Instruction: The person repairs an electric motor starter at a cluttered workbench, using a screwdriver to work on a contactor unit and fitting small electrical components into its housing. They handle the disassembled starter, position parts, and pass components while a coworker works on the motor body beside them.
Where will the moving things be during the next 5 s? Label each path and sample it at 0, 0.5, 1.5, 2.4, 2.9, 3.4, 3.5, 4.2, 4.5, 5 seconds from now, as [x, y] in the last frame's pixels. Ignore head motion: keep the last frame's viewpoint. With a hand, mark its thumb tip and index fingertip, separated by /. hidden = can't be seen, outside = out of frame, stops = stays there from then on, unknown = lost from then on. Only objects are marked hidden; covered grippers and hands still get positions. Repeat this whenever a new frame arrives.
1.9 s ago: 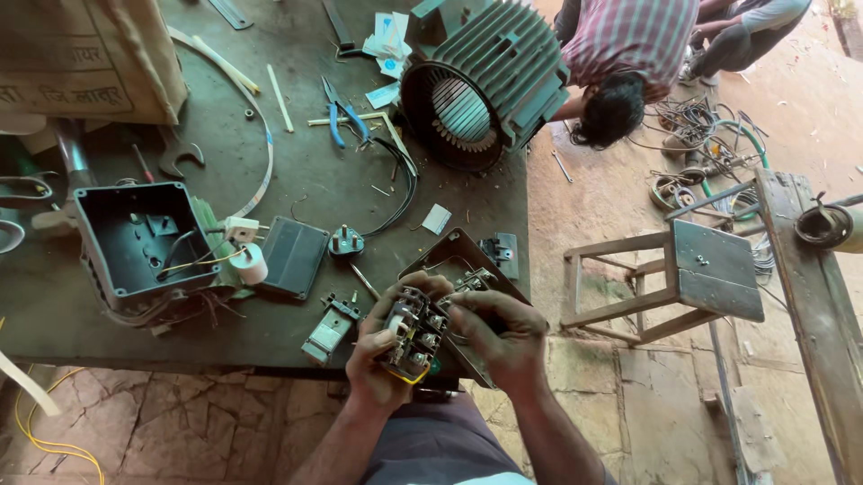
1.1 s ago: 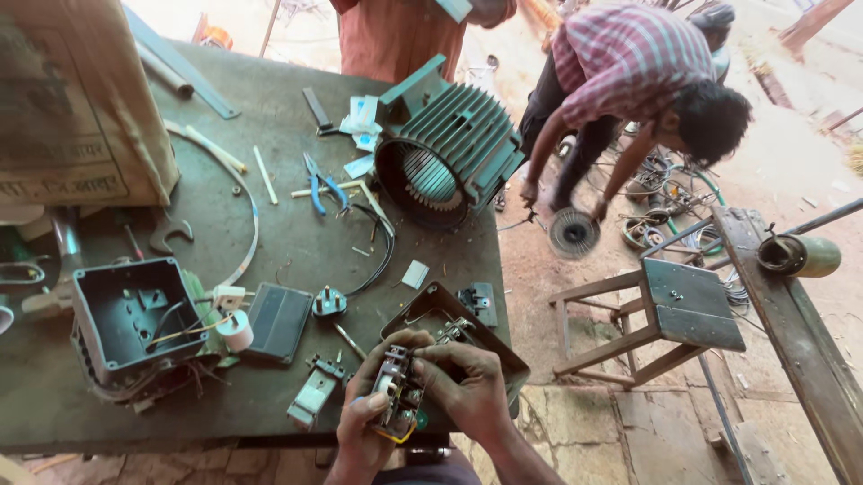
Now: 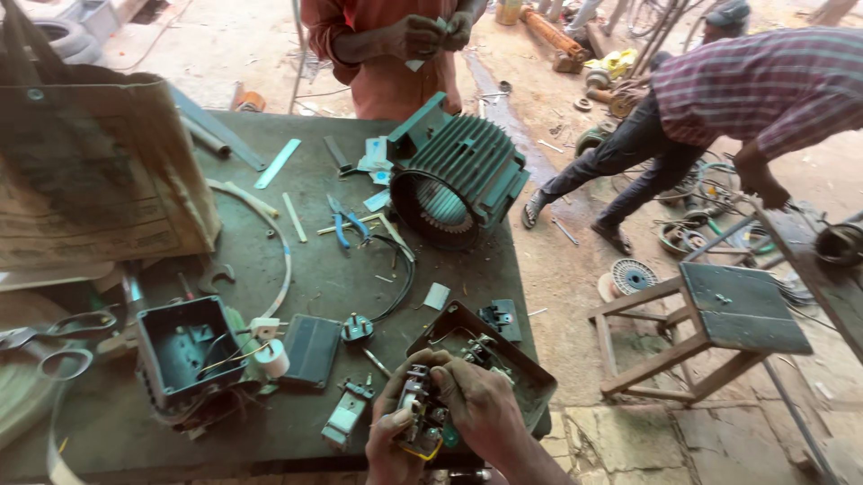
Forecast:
black contactor unit with yellow wire: [419, 410] [423, 410] [422, 405] [428, 408] [431, 405] [433, 406] [432, 408] [434, 413] [435, 412] [464, 393]
left hand: [400, 412]/[428, 352] [400, 409]/[424, 352] [413, 403]/[428, 349] [408, 405]/[431, 354] [411, 404]/[433, 352] [415, 402]/[436, 353] [414, 403]/[436, 354] [419, 405]/[439, 355] [421, 406]/[443, 355] [454, 382]/[475, 341]
right hand: [437, 369]/[437, 367] [442, 384]/[445, 377] [444, 379]/[449, 383] [451, 383]/[456, 382] [447, 377]/[448, 370] [450, 379]/[453, 372] [451, 378]/[452, 369] [451, 384]/[453, 379] [462, 387]/[460, 380] [625, 402]/[629, 372]

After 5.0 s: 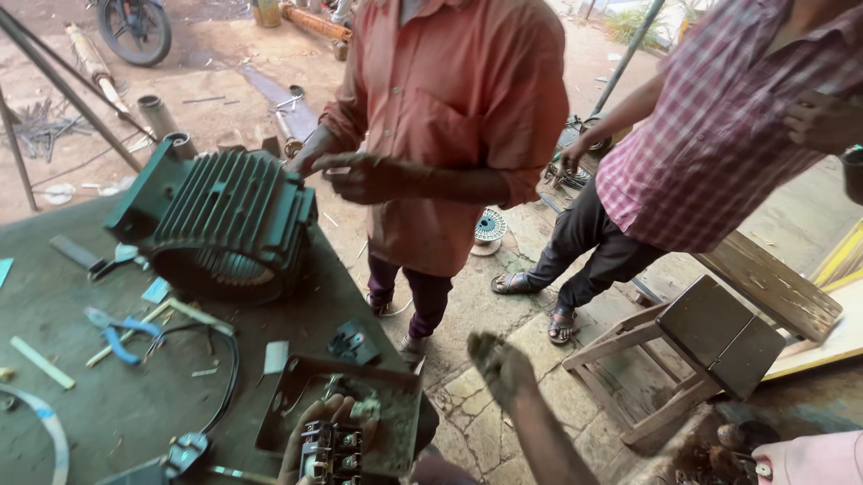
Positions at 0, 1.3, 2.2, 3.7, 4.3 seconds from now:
black contactor unit with yellow wire: [330, 454] [390, 414] outside [276, 479] outside
left hand: [310, 454]/[325, 390] [372, 425]/[361, 372] outside/[259, 434] outside/[256, 430] outside/[273, 434]
right hand: [485, 359]/[479, 330] [469, 377]/[430, 355] outside/[313, 471] outside outside/[340, 484]

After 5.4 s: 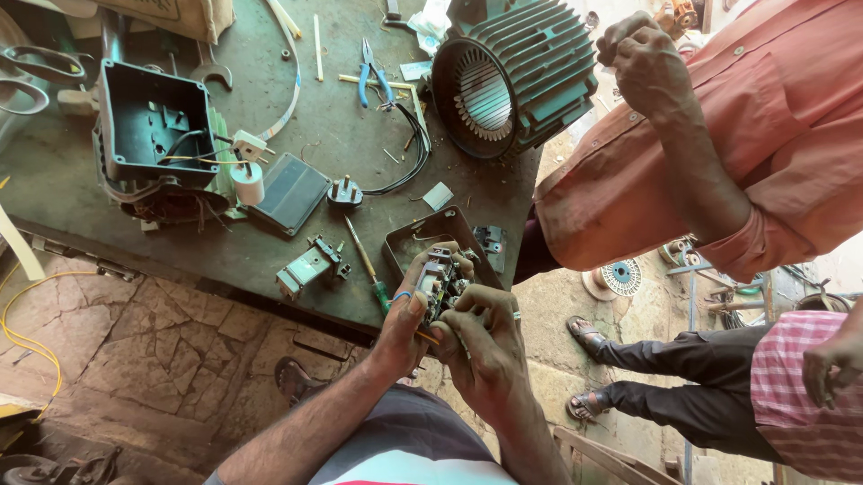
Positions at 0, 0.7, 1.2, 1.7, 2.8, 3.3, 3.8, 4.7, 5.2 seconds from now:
black contactor unit with yellow wire: [441, 288] [439, 288] [436, 290] [438, 286] [440, 276] [440, 284] [436, 284] [438, 317] [443, 324]
left hand: [415, 297]/[448, 247] [406, 300]/[442, 251] [408, 294]/[442, 256] [408, 284]/[440, 248] [415, 281]/[432, 244] [417, 285]/[440, 250] [414, 286]/[436, 254] [399, 263]/[462, 277] [410, 271]/[468, 285]
right hand: [431, 330]/[444, 316] [425, 336]/[438, 320] [425, 335]/[441, 325] [433, 335]/[444, 319] [432, 322]/[440, 306] [421, 315]/[436, 318] [422, 319]/[436, 320] [427, 376]/[451, 304] [419, 383]/[452, 293]

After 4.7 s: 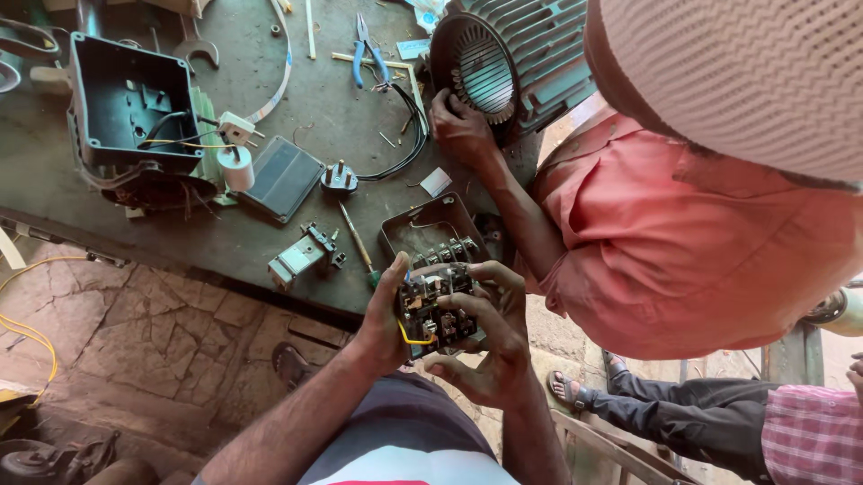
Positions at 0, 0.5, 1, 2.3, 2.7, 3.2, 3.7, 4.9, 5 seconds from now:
left hand: [395, 253]/[460, 268] [407, 263]/[467, 276] [416, 263]/[463, 274] [402, 247]/[468, 262] [402, 272]/[469, 257] [402, 287]/[471, 266] [401, 251]/[485, 277] [421, 242]/[490, 259] [422, 243]/[487, 256]
right hand: [424, 372]/[450, 297] [416, 379]/[451, 286] [418, 371]/[442, 275] [413, 358]/[483, 256] [426, 355]/[483, 299] [425, 364]/[474, 304] [515, 316]/[521, 305] [521, 303]/[517, 280] [516, 313]/[515, 292]

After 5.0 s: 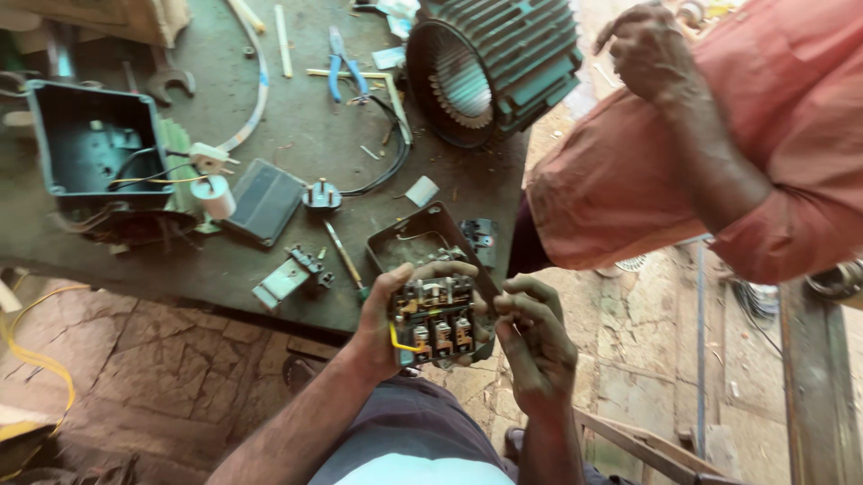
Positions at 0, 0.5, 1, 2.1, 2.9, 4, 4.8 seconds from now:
black contactor unit with yellow wire: [434, 319] [421, 291] [424, 300] [415, 297] [412, 282] [443, 303] [443, 325]
left hand: [400, 261]/[469, 269] [378, 250]/[439, 236] [378, 266]/[435, 239] [382, 282]/[416, 238] [371, 259]/[406, 226] [407, 280]/[445, 250] [413, 315]/[461, 275]
right hand: [503, 326]/[500, 305] [427, 372]/[438, 339] [394, 380]/[404, 330] [414, 354]/[415, 342] [555, 355]/[561, 341] [619, 384]/[627, 373] [477, 373]/[512, 335]

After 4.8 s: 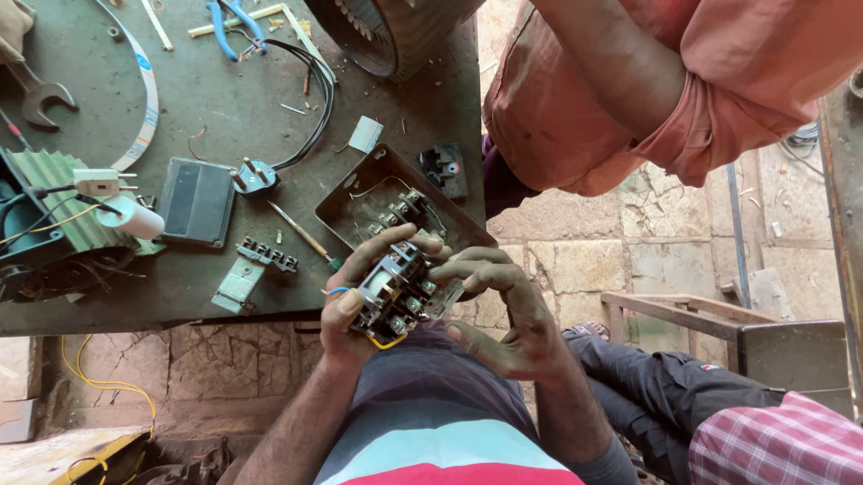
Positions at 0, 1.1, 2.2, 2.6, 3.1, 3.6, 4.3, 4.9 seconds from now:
black contactor unit with yellow wire: [395, 292] [415, 296] [387, 301] [354, 334] [318, 364] [359, 330] [341, 303] [347, 298]
left hand: [352, 295]/[407, 228] [429, 330]/[423, 239] [345, 285]/[402, 233] [323, 304]/[385, 267] [300, 316]/[361, 304] [334, 283]/[389, 276] [283, 294]/[336, 248] [288, 297]/[334, 247]
right hand: [449, 329]/[470, 283] [443, 265]/[478, 252] [430, 289]/[432, 257] [369, 317]/[350, 291] [333, 349]/[320, 323] [382, 321]/[377, 288] [516, 229]/[497, 204] [520, 231]/[513, 227]

